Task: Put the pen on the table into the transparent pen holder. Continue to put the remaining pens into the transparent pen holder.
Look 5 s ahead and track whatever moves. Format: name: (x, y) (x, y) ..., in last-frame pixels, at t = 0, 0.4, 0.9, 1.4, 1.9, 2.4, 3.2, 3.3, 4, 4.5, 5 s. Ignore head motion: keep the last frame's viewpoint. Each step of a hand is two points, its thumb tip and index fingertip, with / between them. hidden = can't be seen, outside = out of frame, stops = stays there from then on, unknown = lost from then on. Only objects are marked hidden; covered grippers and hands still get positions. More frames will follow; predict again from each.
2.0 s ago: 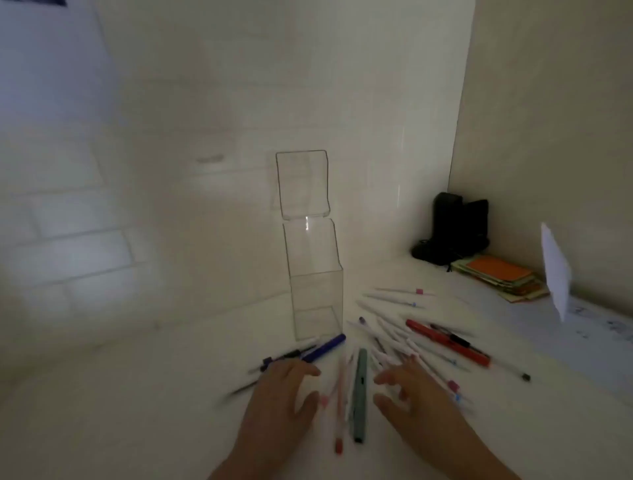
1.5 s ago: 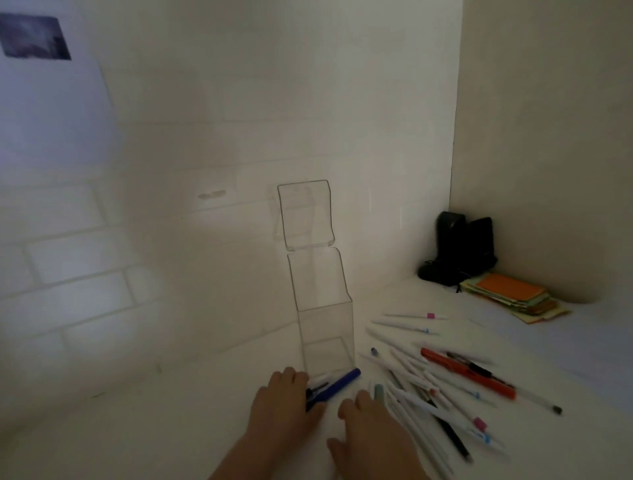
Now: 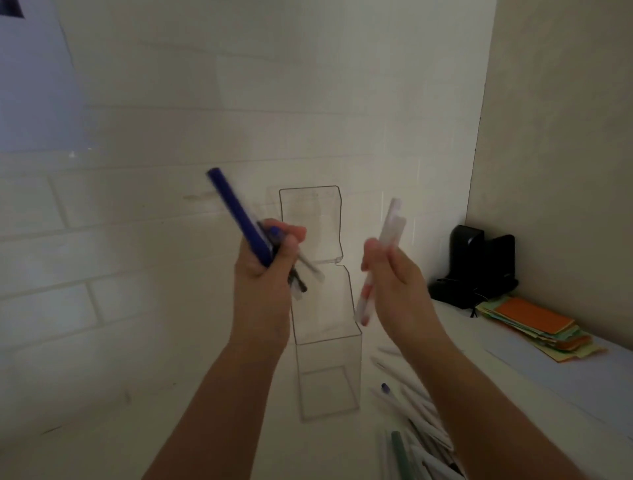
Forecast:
bunch of pens with a thick blue pen: (262, 242) (309, 289) (323, 378) stops
bunch of pale pink pens: (381, 262) (352, 310) (353, 368) stops
green pen and white pen bunch: (400, 457) (400, 457) (400, 457) (402, 464) (339, 406) (300, 258) (305, 371) stops
bunch of white pens: (430, 463) (430, 463) (430, 463) (438, 477) (458, 476) (393, 265) (342, 325) (339, 346) stops
bunch of black, white and blue-capped pens: (413, 416) (413, 416) (413, 416) (413, 416) (413, 416) (413, 416) (413, 416) (413, 416) (433, 438) (416, 467) (390, 466)
bunch of white pens with orange and pink bands: (458, 439) (458, 439) (458, 439) (458, 439) (458, 439) (458, 439) (458, 439) (458, 439) (475, 439) (469, 439) (481, 409)
left hand: (296, 237)/(294, 232) (336, 293)/(330, 282) (314, 312)/(329, 304) outside/(385, 407) (353, 450)/(367, 435) (325, 271)/(328, 262) (323, 303)/(322, 279) (320, 309)/(322, 290) (465, 448)/(437, 411) (438, 464)/(421, 431) (406, 437)/(400, 418)
right hand: (373, 235)/(362, 267) (339, 292)/(342, 305) (350, 308)/(352, 296) outside/(424, 447) (438, 467)/(428, 449) (376, 248)/(371, 258) (330, 311)/(334, 276) (348, 314)/(353, 276) (476, 453)/(469, 410) (467, 446)/(462, 418) (465, 410)/(477, 427)

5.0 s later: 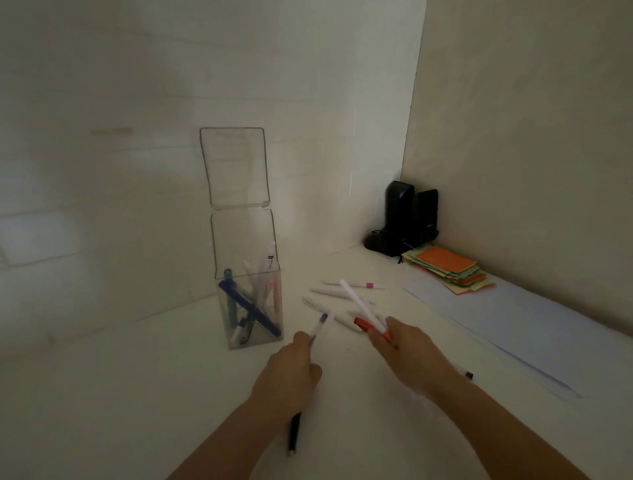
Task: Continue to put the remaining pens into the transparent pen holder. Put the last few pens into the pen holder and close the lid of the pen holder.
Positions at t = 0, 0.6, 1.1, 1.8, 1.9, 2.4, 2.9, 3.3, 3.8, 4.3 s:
bunch of black, white and blue-capped pens: (305, 376) (195, 170) (230, 213) (202, 200) (220, 209) (230, 232) (241, 275) (245, 285) stops
bunch of white pens with orange and pink bands: (381, 327) (307, 195) (271, 211) (261, 209) (263, 205) (256, 211) (252, 267) (248, 261) (260, 282) (260, 282)
bunch of red, black and white pens: (374, 331) (374, 331) (374, 331) (374, 331) (374, 331) (374, 331) (374, 331) (374, 331) (374, 331) (396, 343)
left hand: (317, 352)/(315, 338) (215, 171)/(221, 168) (242, 220)/(248, 217) (221, 210)/(219, 204) (233, 215)/(232, 213) (241, 232)/(243, 232) (234, 245)/(252, 248) (236, 252)/(231, 235) (237, 262)/(236, 249) (332, 319)/(336, 308)
right hand: (366, 326)/(375, 339) (293, 185)/(292, 196) (257, 204)/(260, 208) (250, 208)/(248, 215) (249, 199)/(253, 212) (240, 209)/(244, 208) (247, 220)/(245, 225) (230, 207)/(227, 208) (255, 233)/(243, 232) (378, 328)/(386, 311)

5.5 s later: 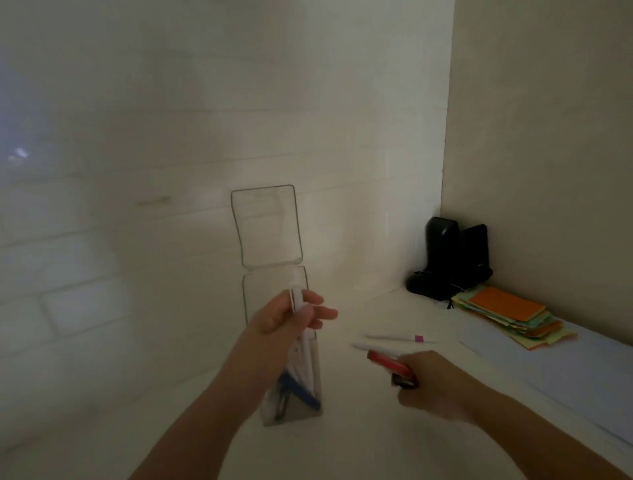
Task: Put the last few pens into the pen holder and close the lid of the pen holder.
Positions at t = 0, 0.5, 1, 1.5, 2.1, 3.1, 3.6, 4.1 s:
plain white pen: (302, 327) (233, 276) (220, 277) (229, 275) (275, 349) hidden hidden hidden
bunch of red, black and white pens: (398, 369) (289, 250) (273, 253) (276, 283) (294, 286) (304, 356) stops
white pen with blue band: (376, 349) (376, 349) (376, 349) (376, 349) (376, 349) (376, 349) (385, 370) (263, 287)
white pen with pink band: (402, 337) (402, 337) (402, 337) (402, 337) (402, 337) (402, 337) (408, 336) (342, 306)
left hand: (308, 304)/(325, 307) (241, 248)/(224, 213) (228, 266)/(221, 236) (237, 254)/(228, 234) (280, 330)/(287, 316) (380, 379)/(400, 350) (393, 378)/(398, 380) (268, 280)/(239, 210)
right hand: (396, 387)/(389, 386) (276, 246)/(273, 235) (259, 243)/(258, 242) (256, 267)/(250, 273) (269, 274)/(287, 252) (457, 344)/(446, 333) (415, 344)/(406, 338) (387, 313)/(380, 309)

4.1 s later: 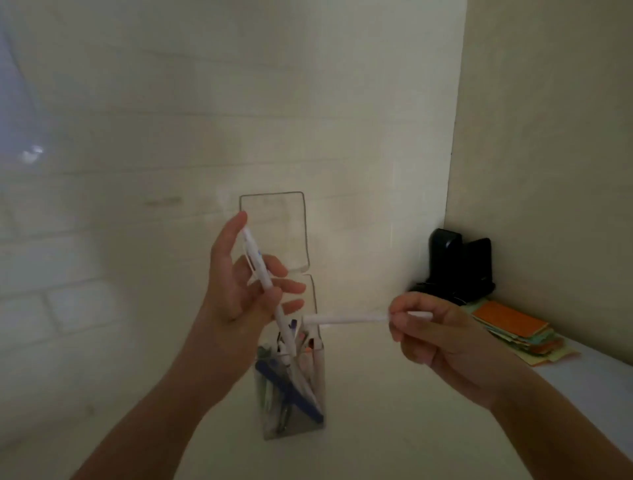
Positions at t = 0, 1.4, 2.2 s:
left hand: (276, 286)/(253, 215) (235, 220)/(232, 206) (225, 351)/(239, 321)
right hand: (396, 324)/(388, 319) (311, 234)/(311, 219) (312, 330)/(295, 317)

